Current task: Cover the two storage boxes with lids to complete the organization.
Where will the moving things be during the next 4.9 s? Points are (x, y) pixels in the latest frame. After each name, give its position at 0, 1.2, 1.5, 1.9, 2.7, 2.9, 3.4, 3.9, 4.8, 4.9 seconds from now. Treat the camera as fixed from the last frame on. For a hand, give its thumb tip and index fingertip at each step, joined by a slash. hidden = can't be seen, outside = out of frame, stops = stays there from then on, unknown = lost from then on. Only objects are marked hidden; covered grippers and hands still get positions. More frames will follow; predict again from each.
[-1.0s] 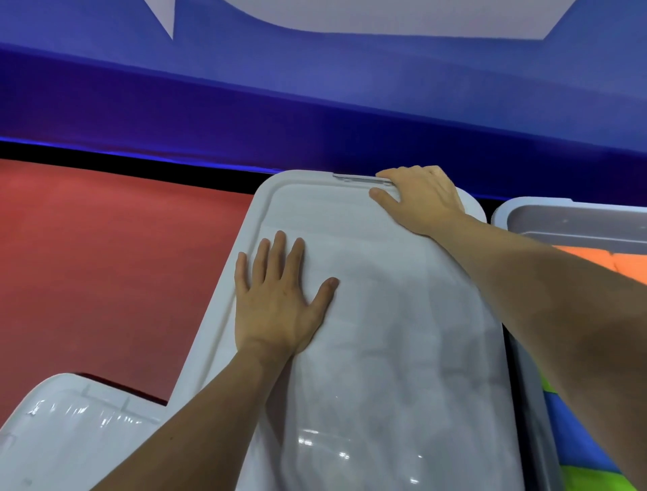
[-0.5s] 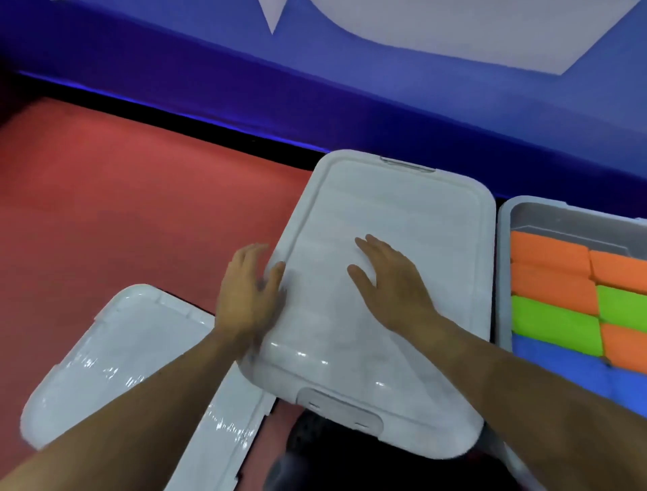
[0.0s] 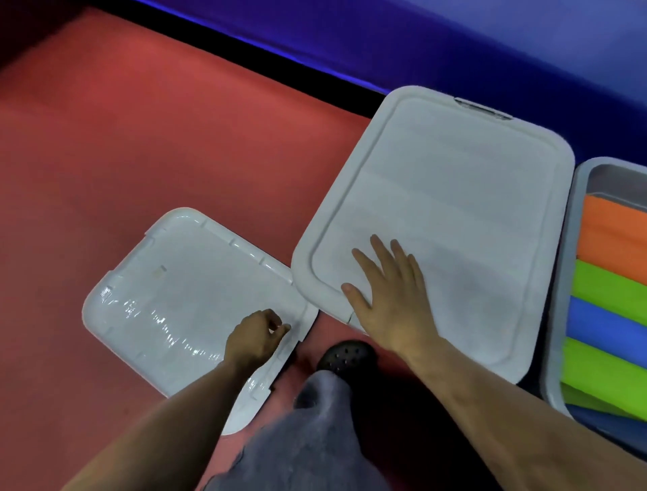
white plastic storage box lid: (197, 309) (149, 275) (186, 144) outside outside outside outside outside stops
left hand: (289, 323)/(281, 328) (206, 219)/(199, 232) (128, 0)/(114, 30) unknown
right hand: (349, 285)/(358, 252) (354, 263)/(367, 229) (393, 181)/(415, 130) outside outside outside outside outside outside outside

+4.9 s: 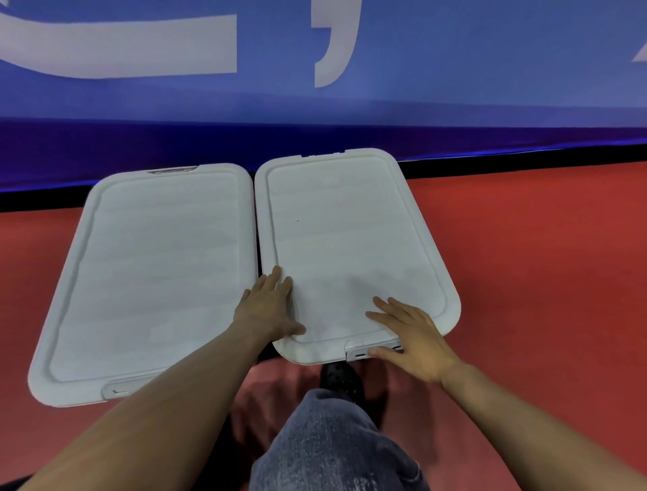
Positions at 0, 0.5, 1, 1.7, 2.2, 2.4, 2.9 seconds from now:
left hand: (305, 329)/(287, 273) (306, 329)/(288, 274) (310, 249)/(292, 219) (292, 205)/(277, 182) stops
right hand: (370, 348)/(367, 308) (381, 315)/(381, 294) (351, 258)/(358, 233) (308, 158)/(320, 152) stops

